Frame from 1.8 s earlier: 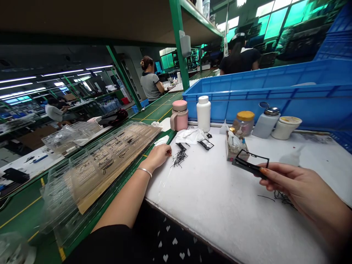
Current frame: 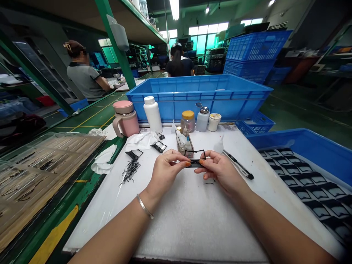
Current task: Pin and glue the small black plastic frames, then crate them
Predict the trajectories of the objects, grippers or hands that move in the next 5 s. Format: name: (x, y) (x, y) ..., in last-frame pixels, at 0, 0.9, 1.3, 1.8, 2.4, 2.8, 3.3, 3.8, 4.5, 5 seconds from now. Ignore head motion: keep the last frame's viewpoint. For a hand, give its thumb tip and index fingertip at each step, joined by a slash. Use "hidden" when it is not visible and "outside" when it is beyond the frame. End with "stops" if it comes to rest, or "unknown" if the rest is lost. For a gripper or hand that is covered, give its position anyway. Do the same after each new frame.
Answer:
right hand: (198, 158)/(201, 159) (195, 163)/(196, 160) (193, 163)/(197, 163) (194, 164)/(198, 162) (196, 165)/(198, 163) (195, 165)/(198, 162) stops

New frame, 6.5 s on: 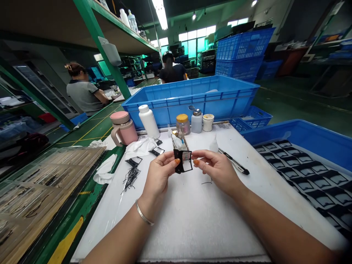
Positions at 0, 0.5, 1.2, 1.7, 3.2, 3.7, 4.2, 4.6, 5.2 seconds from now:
small black plastic frame: (183, 161) (189, 167) (189, 166) (191, 163) (173, 154) (175, 154) stops
translucent glue squeeze bottle: (214, 145) (214, 145) (214, 145) (214, 145) (216, 147) (227, 135) (214, 145) (197, 158) (195, 159)
left hand: (181, 159)/(181, 152) (186, 164)/(188, 160) (187, 164)/(186, 162) (185, 170)/(192, 164) (167, 156)/(166, 153) (170, 158)/(168, 155) stops
right hand: (194, 160)/(191, 155) (193, 163)/(196, 167) (194, 160)/(195, 161) (194, 161)/(196, 170) (214, 148)/(214, 146) (220, 133)/(224, 127) unknown

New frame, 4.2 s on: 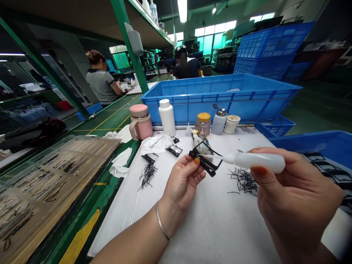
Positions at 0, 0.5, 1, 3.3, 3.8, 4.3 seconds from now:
small black plastic frame: (205, 158) (206, 160) (206, 160) (204, 157) (204, 157) (192, 149)
translucent glue squeeze bottle: (262, 153) (242, 167) (238, 168) hidden hidden (242, 173)
left hand: (201, 161)/(196, 158) (203, 163)/(198, 158) (202, 161)/(199, 158) (198, 160)/(194, 156) (198, 159)/(194, 156) (187, 154)/(183, 150)

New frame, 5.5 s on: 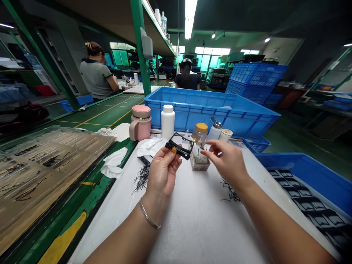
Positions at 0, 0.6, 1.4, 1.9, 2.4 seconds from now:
small black plastic frame: (180, 145) (186, 153) (204, 165) (204, 165) (201, 163)
thin applicator stick: (201, 149) (232, 150) (219, 153) (219, 153) (220, 157)
left hand: (178, 150)/(172, 148) (186, 154)/(182, 152) (199, 163)/(199, 160) (200, 164)/(200, 161) (197, 163)/(196, 162)
right hand: (205, 151)/(207, 145) (251, 143)/(248, 143) (234, 149)/(229, 149) stops

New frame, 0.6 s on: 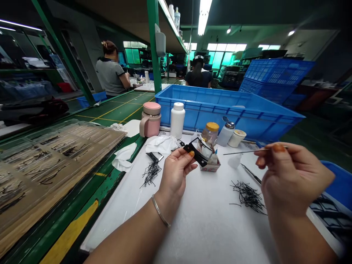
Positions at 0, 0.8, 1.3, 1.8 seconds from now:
small black plastic frame: (196, 152) (214, 165) (215, 166) (211, 163)
thin applicator stick: (247, 152) (233, 154) (233, 154) (234, 159)
left hand: (196, 153)/(192, 150) (209, 163)/(209, 160) (210, 164)/(210, 162) (207, 163)/(206, 162)
right hand: (272, 145)/(268, 145) (251, 151)/(245, 150) stops

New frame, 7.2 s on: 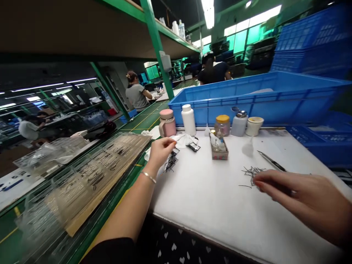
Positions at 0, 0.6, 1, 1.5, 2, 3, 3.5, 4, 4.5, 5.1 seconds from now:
small black plastic frame: (193, 147) (194, 145) (220, 160) (251, 143) (241, 147) (220, 158) stops
left hand: (175, 143)/(176, 144) (190, 147)/(191, 149) (211, 161)/(217, 160) (247, 181)/(250, 181) (240, 183)/(242, 187) (219, 161)/(220, 161) (219, 161)/(219, 162) (216, 159)/(218, 160) (218, 162)/(221, 163) (216, 162)/(219, 163)
right hand: (255, 184)/(253, 183) (225, 159)/(224, 162) (238, 149)/(232, 157) (259, 141)/(255, 147) (249, 143)/(247, 152) (224, 162)/(219, 161) (222, 164)/(217, 161) stops

